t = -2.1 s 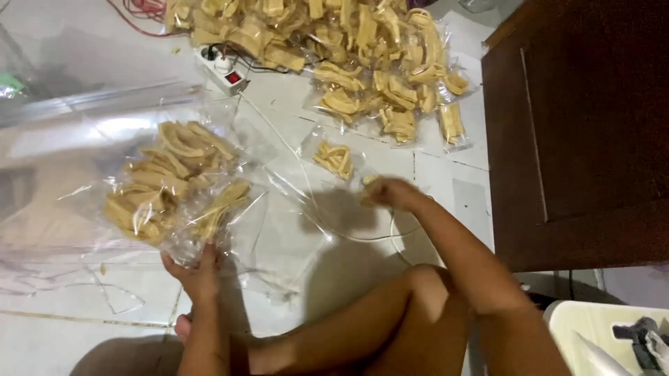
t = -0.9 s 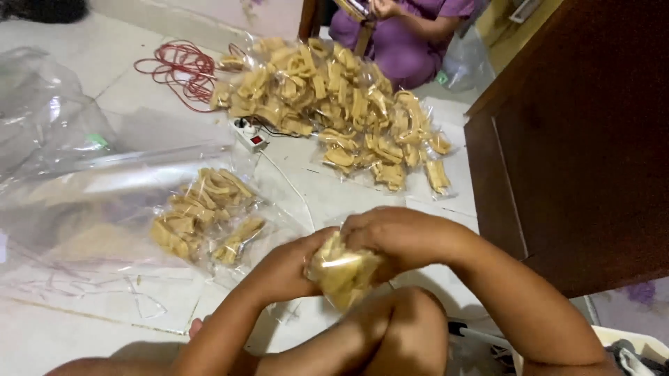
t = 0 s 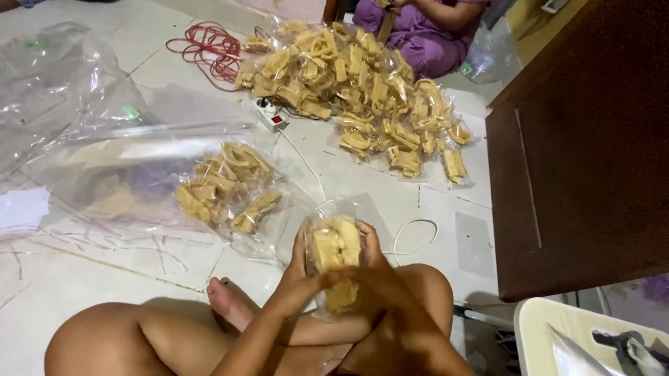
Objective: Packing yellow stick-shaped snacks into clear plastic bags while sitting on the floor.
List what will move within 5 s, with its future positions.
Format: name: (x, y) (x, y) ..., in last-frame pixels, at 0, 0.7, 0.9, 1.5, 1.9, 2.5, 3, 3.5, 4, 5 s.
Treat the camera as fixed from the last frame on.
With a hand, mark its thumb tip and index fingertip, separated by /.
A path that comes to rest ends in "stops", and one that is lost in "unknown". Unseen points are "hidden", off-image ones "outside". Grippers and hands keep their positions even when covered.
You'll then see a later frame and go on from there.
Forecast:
bunch of small yellow snack packets: (337, 259) (347, 238) (354, 232) (379, 215) (339, 266) (330, 230) (294, 226) (286, 221) (293, 230) (298, 220)
left hand: (338, 273)/(305, 222) (364, 234)/(327, 221) (329, 212)/(337, 229) (306, 273)/(306, 257) (302, 231)/(302, 222) (297, 222)/(297, 213) (314, 235)/(321, 214) (312, 257)/(310, 240) (265, 252)/(276, 257) (266, 259)/(267, 258)
right hand: (344, 271)/(355, 223) (362, 255)/(354, 218) (364, 241)/(363, 214) (383, 239)/(388, 195) (357, 270)/(331, 255) (335, 258)/(330, 211) (311, 245)/(317, 218) (294, 238)/(305, 207) (316, 238)/(318, 220) (319, 240)/(319, 232)

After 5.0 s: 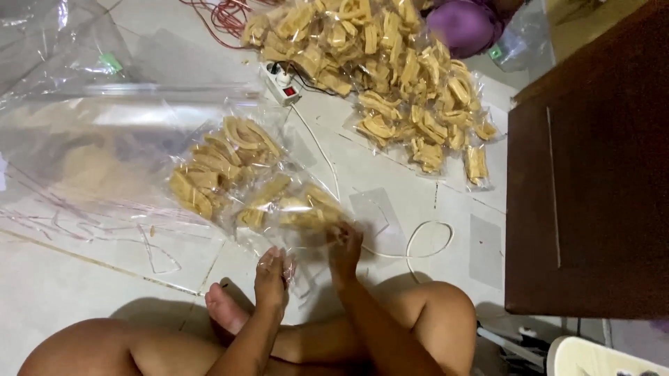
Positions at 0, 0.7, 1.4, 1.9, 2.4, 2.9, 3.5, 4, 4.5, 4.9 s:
bunch of small yellow snack packets: (310, 209) (306, 213) (308, 219) (307, 212) (313, 209) (304, 192) (299, 193) (304, 191) stops
left hand: (276, 254)/(276, 249) (283, 256)/(280, 246) (283, 262)/(281, 249) (285, 262)/(283, 248) (286, 259)/(284, 249) (293, 266)/(291, 254) (312, 217)/(311, 213) (331, 213)/(328, 195) (332, 210)/(329, 194) (325, 211)/(324, 191)
right hand: (333, 233)/(333, 224) (342, 226)/(340, 220) (350, 223)/(345, 221) (333, 233)/(336, 216) (340, 237)/(343, 231) (310, 219)/(319, 215) (318, 235)/(339, 215) (305, 228)/(313, 224) (294, 249)/(289, 238) (299, 264)/(300, 264)

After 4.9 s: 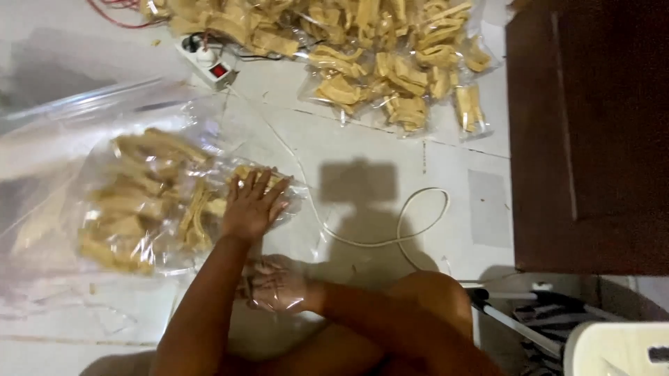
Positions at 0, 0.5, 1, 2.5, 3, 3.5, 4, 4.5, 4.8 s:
large clear plastic bag of snack packets: (188, 209) (195, 221) stops
bunch of small yellow snack packets: (340, 93) (340, 93) (340, 93) (338, 98) (301, 300) (267, 277) (376, 283) (356, 223) (346, 225)
left hand: (287, 205)/(283, 179) (284, 199)/(282, 177) (283, 204)/(280, 179) (247, 233)/(232, 200) outside/(262, 294) (239, 352)/(215, 332) outside/(342, 311) (319, 262)/(317, 241) (315, 261)/(313, 244)
right hand: (267, 271)/(266, 272) (306, 319)/(299, 301) (381, 158)/(373, 151) (369, 127)/(372, 105) (351, 278)/(302, 245) (339, 259)/(335, 197) (409, 300)/(384, 272) (378, 246)/(355, 202) (371, 249)/(344, 206)

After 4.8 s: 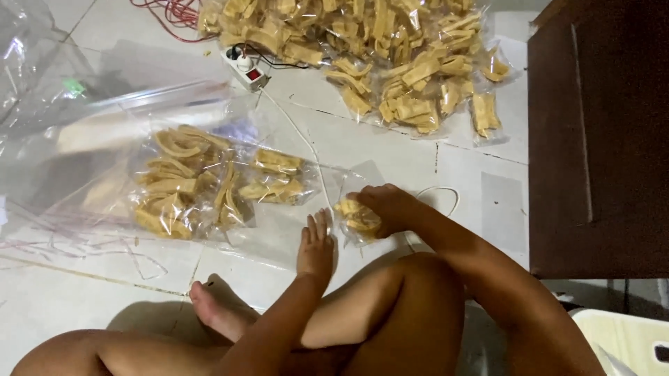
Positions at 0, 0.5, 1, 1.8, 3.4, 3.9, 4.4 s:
large clear plastic bag of snack packets: (228, 190) (223, 191) (219, 190) (216, 191) (204, 215) stops
bunch of small yellow snack packets: (356, 216) (345, 206) (330, 218) (268, 226) (249, 225) (256, 227) (256, 227)
bunch of small yellow snack packets: (417, 114) (417, 114) (417, 114) (417, 114) (417, 114) (402, 120) (396, 136)
left hand: (326, 248)/(326, 234) (306, 227)/(307, 199) (307, 232)/(313, 194) (276, 249)/(282, 250) (254, 257)/(260, 253) unknown
right hand: (377, 238)/(353, 197) (353, 231)/(353, 179) (332, 241)/(317, 197) (292, 242)/(283, 209) (306, 243)/(313, 245) (382, 150)/(389, 132) (392, 173)/(383, 164)

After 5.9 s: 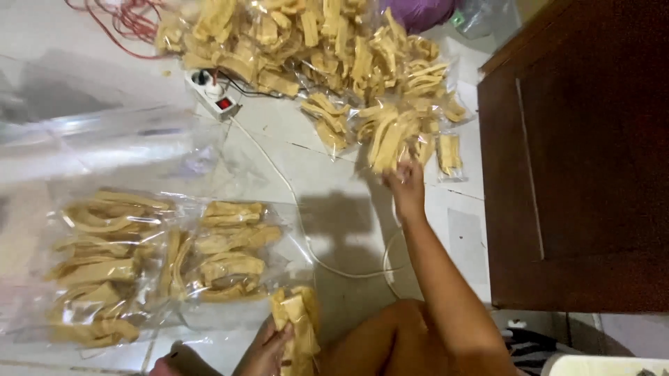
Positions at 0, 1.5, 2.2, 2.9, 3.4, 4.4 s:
large clear plastic bag of snack packets: (172, 266) (172, 266) (172, 266) (144, 223) (142, 224) (137, 216)
bunch of small yellow snack packets: (296, 324) (371, 265) (284, 290) (305, 273) (286, 264) (241, 276)
left hand: (286, 328)/(285, 315) (226, 315)/(250, 311) (244, 287)/(251, 301) (261, 279)/(252, 268) (240, 287)/(237, 280) (210, 275)/(170, 293)
right hand: (388, 173)/(399, 166) (389, 279)/(375, 224) (308, 306)/(284, 252) (308, 296)/(308, 238) (299, 279)/(283, 228) (261, 287)/(250, 235)

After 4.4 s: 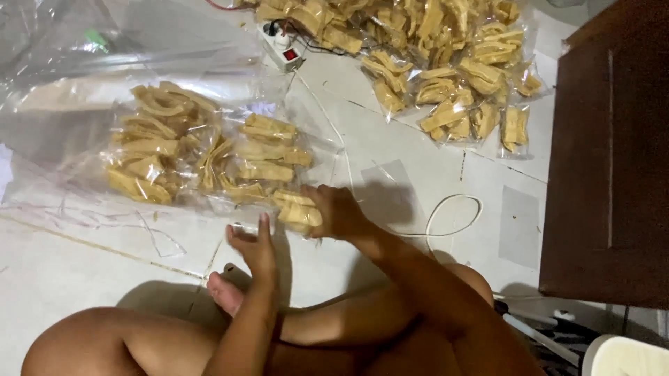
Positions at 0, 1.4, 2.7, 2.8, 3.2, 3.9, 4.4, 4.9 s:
large clear plastic bag of snack packets: (211, 157) (202, 163) (199, 168) (200, 170) (201, 167) (203, 163) stops
bunch of small yellow snack packets: (297, 210) (251, 221) (244, 224) (243, 226) (248, 223) (238, 217) (244, 211) (229, 207)
left hand: (265, 216)/(230, 230) (273, 223)/(254, 232) (265, 228)/(255, 235) (264, 230)/(256, 237) (258, 234)/(254, 237) (266, 226)/(261, 235) (263, 217)/(205, 233) (268, 200)/(245, 175)
right hand: (307, 236)/(301, 188) (289, 235)/(286, 214) (275, 205)/(270, 202) (279, 197)/(271, 199) (296, 203)/(293, 202) (277, 218)/(286, 214) (300, 218)/(285, 194) (269, 247)/(271, 237)

